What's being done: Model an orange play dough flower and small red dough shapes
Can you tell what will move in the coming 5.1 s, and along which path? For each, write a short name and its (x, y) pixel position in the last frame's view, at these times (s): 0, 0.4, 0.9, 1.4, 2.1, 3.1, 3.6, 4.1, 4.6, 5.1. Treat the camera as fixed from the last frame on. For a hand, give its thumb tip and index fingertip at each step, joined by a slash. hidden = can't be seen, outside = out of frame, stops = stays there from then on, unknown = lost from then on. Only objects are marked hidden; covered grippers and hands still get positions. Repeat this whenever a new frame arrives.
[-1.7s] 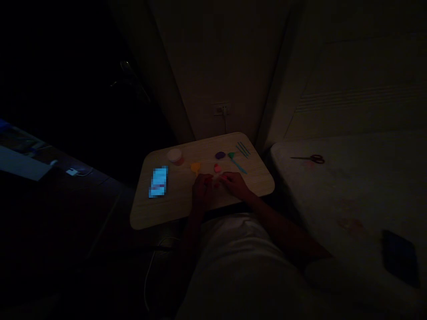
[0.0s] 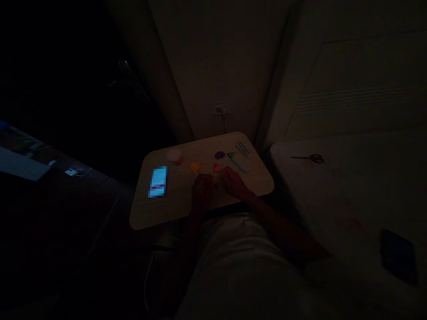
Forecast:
red dough lump: (209, 180) (209, 181) (209, 181) (209, 180) (209, 180) (208, 181) (209, 181) (211, 181) (220, 176) (222, 174)
left hand: (211, 180)/(213, 179) (211, 180)/(213, 179) (211, 180)/(213, 179) (211, 180)/(213, 179) (211, 180)/(213, 179) (211, 180)/(213, 180) (211, 180)/(214, 180) (211, 183)/(213, 185) (225, 191)/(223, 186) (216, 181)/(217, 180)
right hand: (221, 175)/(224, 178) (219, 177)/(217, 180) (218, 179)/(216, 185) (220, 176)/(214, 175) (219, 178)/(218, 182) (218, 179)/(214, 179) (217, 178)/(218, 183) (217, 181)/(217, 184) (220, 176)/(218, 178) (221, 174)/(217, 172)

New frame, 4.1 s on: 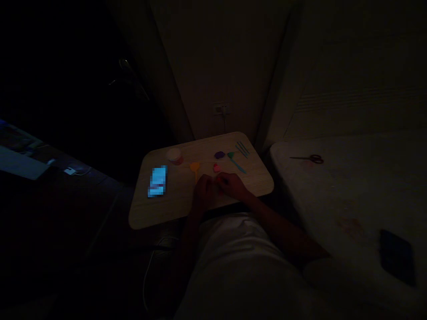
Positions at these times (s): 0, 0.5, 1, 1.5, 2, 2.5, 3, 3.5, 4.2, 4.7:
red dough lump: (211, 181) (220, 176) (222, 174) (216, 179) (210, 180) (210, 180) (210, 180) (211, 181) (211, 182) (209, 184)
left hand: (210, 183)/(212, 185) (225, 191)/(223, 186) (216, 181)/(216, 180) (215, 181)/(216, 180) (212, 179)/(213, 178) (212, 179)/(213, 179) (213, 180)/(214, 180) stops
right hand: (217, 181)/(217, 184) (220, 176)/(217, 178) (221, 174)/(217, 172) (218, 179)/(218, 177) (218, 176)/(221, 182) (223, 172)/(218, 172) (221, 173)/(223, 182) (222, 175)/(218, 173) (225, 180)/(217, 177) (227, 198)/(222, 179)

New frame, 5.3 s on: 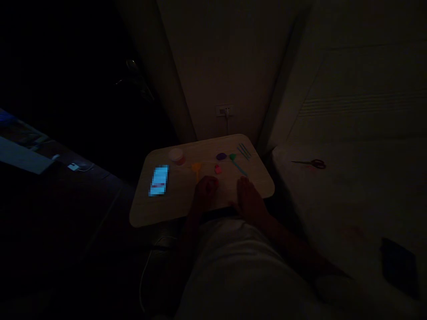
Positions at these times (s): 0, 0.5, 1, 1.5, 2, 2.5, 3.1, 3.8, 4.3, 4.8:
right hand: (230, 202)/(237, 180) (224, 193)/(233, 175) (227, 201)/(234, 181) (223, 193)/(229, 176) (230, 195)/(235, 177) (222, 205)/(228, 184) (230, 194)/(232, 178) (227, 197)/(226, 181) (234, 189)/(235, 176) (233, 185)/(233, 184)

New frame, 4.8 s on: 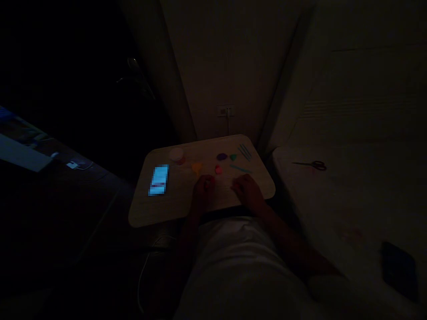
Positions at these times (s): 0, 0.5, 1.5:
small red dough piece: (234, 186) (221, 181) (221, 182)
right hand: (233, 186)/(233, 185) (224, 182)/(220, 181) (224, 183)/(220, 183)

